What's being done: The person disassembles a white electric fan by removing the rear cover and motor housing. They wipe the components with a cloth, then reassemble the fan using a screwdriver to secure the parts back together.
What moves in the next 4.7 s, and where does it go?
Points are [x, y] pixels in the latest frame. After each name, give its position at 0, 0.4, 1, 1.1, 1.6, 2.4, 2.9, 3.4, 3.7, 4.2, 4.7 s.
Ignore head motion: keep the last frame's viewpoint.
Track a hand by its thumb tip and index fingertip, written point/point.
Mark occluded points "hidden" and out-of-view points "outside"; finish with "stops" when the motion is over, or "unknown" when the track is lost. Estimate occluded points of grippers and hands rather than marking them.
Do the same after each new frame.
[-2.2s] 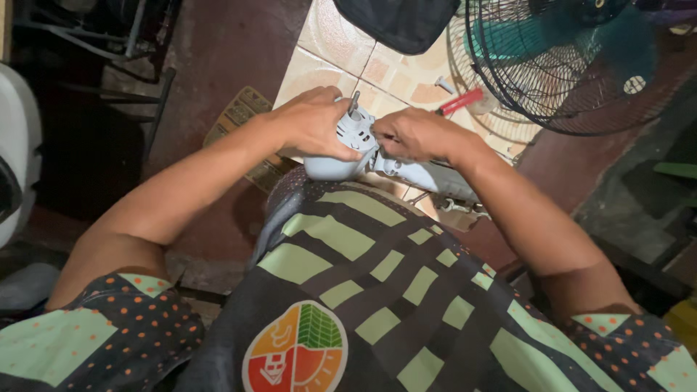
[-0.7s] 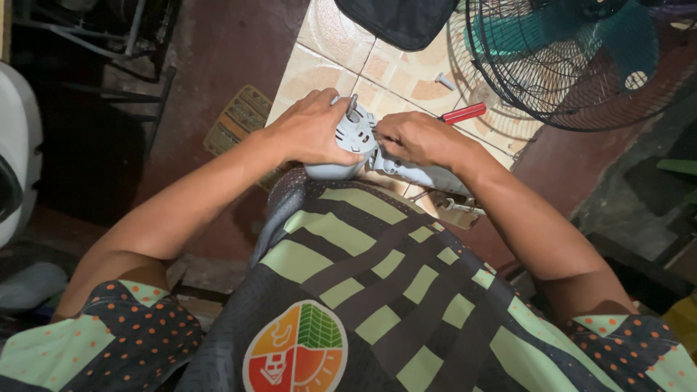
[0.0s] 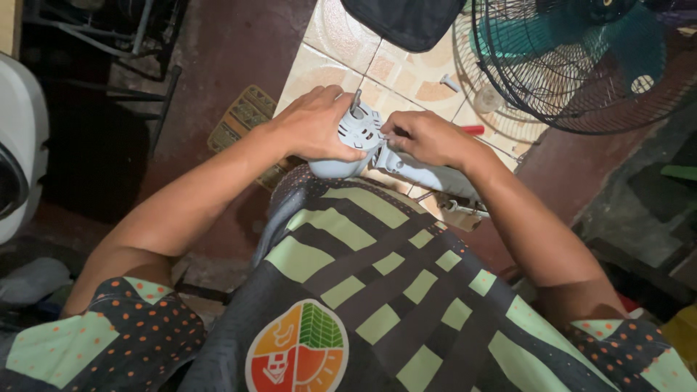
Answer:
red-handled screwdriver: [466, 130] [484, 130] [439, 147] hidden hidden hidden hidden hidden hidden hidden hidden
left hand: [359, 160]/[351, 94] [354, 162]/[348, 100] [359, 167]/[353, 102] [357, 167]/[352, 102] [356, 167]/[354, 103] [356, 167]/[356, 98] [358, 162]/[354, 89] [355, 164]/[356, 90] [359, 157]/[356, 80] [361, 151]/[346, 85] [361, 155]/[347, 90]
right hand: [391, 145]/[388, 134] [400, 137]/[394, 130] [377, 128]/[376, 116] [379, 129]/[377, 117] [376, 167]/[372, 114] [376, 161]/[374, 105] [377, 153]/[373, 101] [378, 151]/[374, 103] [378, 146]/[373, 99] [382, 142]/[371, 97] [402, 133]/[386, 124]

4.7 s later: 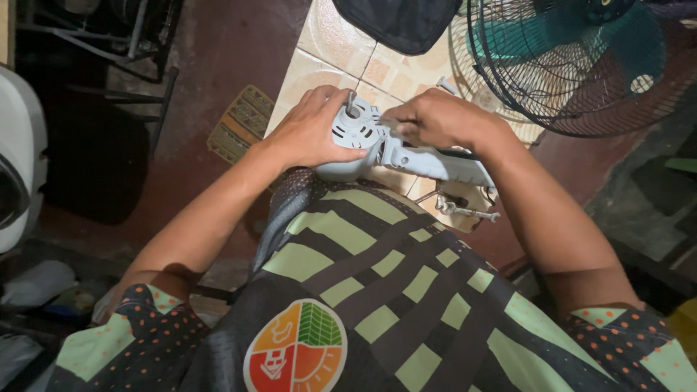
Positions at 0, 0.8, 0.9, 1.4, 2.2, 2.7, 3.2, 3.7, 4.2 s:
red-handled screwdriver: hidden [452, 84] [446, 81] [459, 91] [450, 86] [445, 87] [451, 102] [451, 100] [453, 109]
right hand: [402, 134]/[385, 125] [405, 128]/[397, 129] [396, 127]/[398, 129] [402, 136]/[403, 135] [384, 139]/[403, 137] [384, 137]/[398, 136] [397, 141]/[387, 131] [382, 136]/[388, 130] [390, 137]/[384, 131]

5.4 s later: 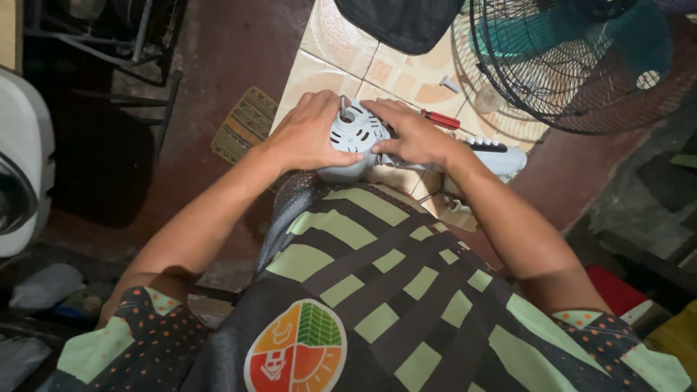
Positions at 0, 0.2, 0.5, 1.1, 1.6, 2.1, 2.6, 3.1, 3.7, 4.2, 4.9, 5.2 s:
round white slotted motor cover: [355, 128] [353, 128] [352, 129] [347, 135] [347, 135] [347, 136] [348, 136] [347, 138] [346, 139] [351, 133] [368, 137] [368, 138]
white cup-shaped motor housing: [342, 171] [342, 170] [341, 171] [334, 169] [333, 170] [334, 171] [333, 171] [328, 170] [323, 168] [332, 162] stops
white fan neck with metal motor: [416, 166] [417, 166] [416, 167] [467, 167] [476, 167] [416, 169] [416, 172] [414, 174] [415, 176] [480, 171] stops
left hand: [355, 158]/[338, 102] [355, 158]/[341, 98] [351, 166]/[346, 90] [331, 103]/[332, 99] [328, 98]/[326, 99] [331, 99]/[333, 98] [335, 100]/[335, 99] [335, 102]/[335, 104] [333, 102]/[328, 107] [366, 83]/[359, 50] [349, 162]/[339, 132] [351, 164]/[342, 134]
right hand: [373, 154]/[362, 101] [376, 151]/[361, 104] [375, 152]/[361, 103] [372, 159]/[367, 113] [377, 156]/[368, 111] [381, 149]/[363, 113] [381, 154]/[370, 130] [382, 155]/[375, 136] [379, 155]/[369, 133] [377, 153]/[372, 121] stops

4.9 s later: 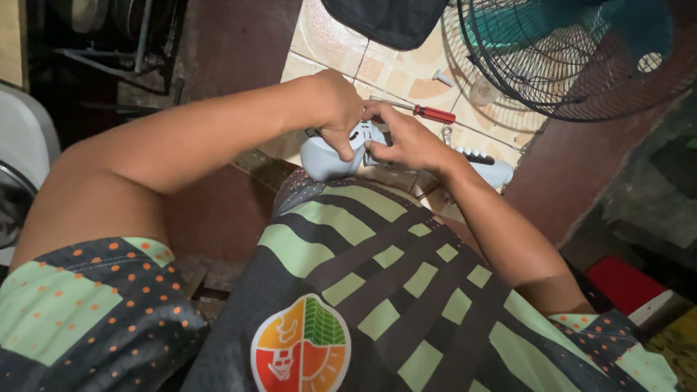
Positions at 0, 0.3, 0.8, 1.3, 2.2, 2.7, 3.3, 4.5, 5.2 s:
red-handled screwdriver: [423, 111] [423, 111] [395, 101] [428, 115] [424, 100] [437, 115] [436, 109] [446, 127] [458, 97]
round white slotted motor cover: [360, 135] [361, 135] [360, 134] [360, 132] [365, 131] [362, 132] [363, 131] [370, 129] [368, 90]
white cup-shaped motor housing: [326, 160] [325, 161] [325, 162] [325, 162] [327, 160] [326, 160] [327, 161] [327, 159] [336, 139]
white fan neck with metal motor: [479, 169] [478, 168] [414, 162] [416, 163] [411, 163] [459, 168] [453, 168] [447, 168] [454, 161]
left hand: [343, 161]/[332, 131] [344, 162]/[334, 133] [347, 170]/[332, 130] [348, 165]/[333, 129] [350, 166]/[333, 129] [349, 166]/[333, 127] [350, 163]/[335, 129] [368, 159]/[339, 128] [360, 123]/[360, 81]
right hand: [368, 149]/[366, 117] [370, 148]/[366, 123] [400, 105]/[396, 100] [423, 110]/[415, 81] [400, 108]/[389, 124] [416, 114]/[399, 122] [381, 139]/[387, 127] [380, 136]/[383, 131] [397, 109]/[392, 108]

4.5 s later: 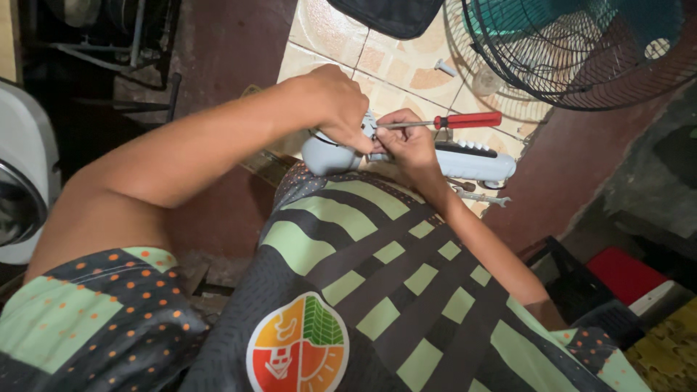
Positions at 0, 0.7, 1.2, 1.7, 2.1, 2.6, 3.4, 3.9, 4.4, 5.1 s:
red-handled screwdriver: [446, 122] [459, 90] [405, 51] [422, 45] [440, 35] stops
round white slotted motor cover: [367, 125] [365, 85] [367, 44] [389, 39] [392, 27] stops
white cup-shaped motor housing: [327, 155] [335, 134] [339, 127] [339, 127] [339, 127] [354, 116] [349, 127] [276, 96] [325, 72] [312, 78]
white fan neck with metal motor: [449, 162] [456, 155] [417, 142] [417, 142] [426, 138] [435, 130] [445, 72] [447, 88] [437, 114] [424, 112]
left hand: [367, 155]/[338, 123] [359, 118]/[359, 74] [369, 77]/[364, 42] [379, 90]/[402, 36] [336, 83]/[304, 50] [365, 144]/[314, 94] [362, 162]/[306, 106] [301, 125]/[239, 83] [339, 99]/[280, 53] [318, 87]/[282, 65]
right hand: [381, 131]/[383, 126] [397, 103]/[393, 102] [416, 96]/[418, 92] [427, 100]/[439, 95] [391, 154]/[401, 106] [403, 139]/[402, 100] [438, 100]/[448, 48] [447, 118]/[453, 67] [442, 141]/[435, 95] [421, 137]/[422, 93]

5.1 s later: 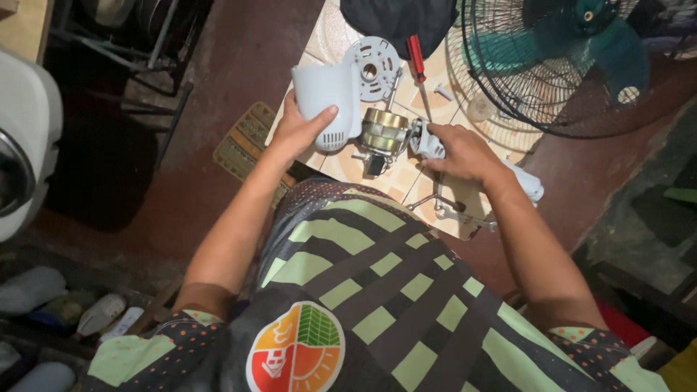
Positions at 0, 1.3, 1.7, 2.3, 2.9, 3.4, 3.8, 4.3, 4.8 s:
white cup-shaped motor housing: [328, 102] [348, 55] [357, 56] [408, 69] [360, 43] [358, 55] [401, 77] [375, 47] [346, 35]
white fan neck with metal motor: [430, 143] [455, 136] stops
light green cloth: hidden outside outside [495, 32] [436, 35] [413, 41] [443, 38] [433, 64] [416, 22]
left hand: [333, 112]/[300, 88] [348, 112]/[304, 36] [356, 111]/[316, 25] [387, 127]/[403, 21] [357, 99]/[345, 3] [384, 78]/[367, 58] [388, 124]/[405, 22] [340, 44]/[332, 20] [362, 46]/outside
right hand: [426, 165]/[429, 125] outside outside [393, 94]/[382, 71] [450, 47]/[442, 17] [380, 71]/[374, 52] [435, 88]/[404, 63] [421, 17]/[418, 12] [362, 56]/[379, 29]

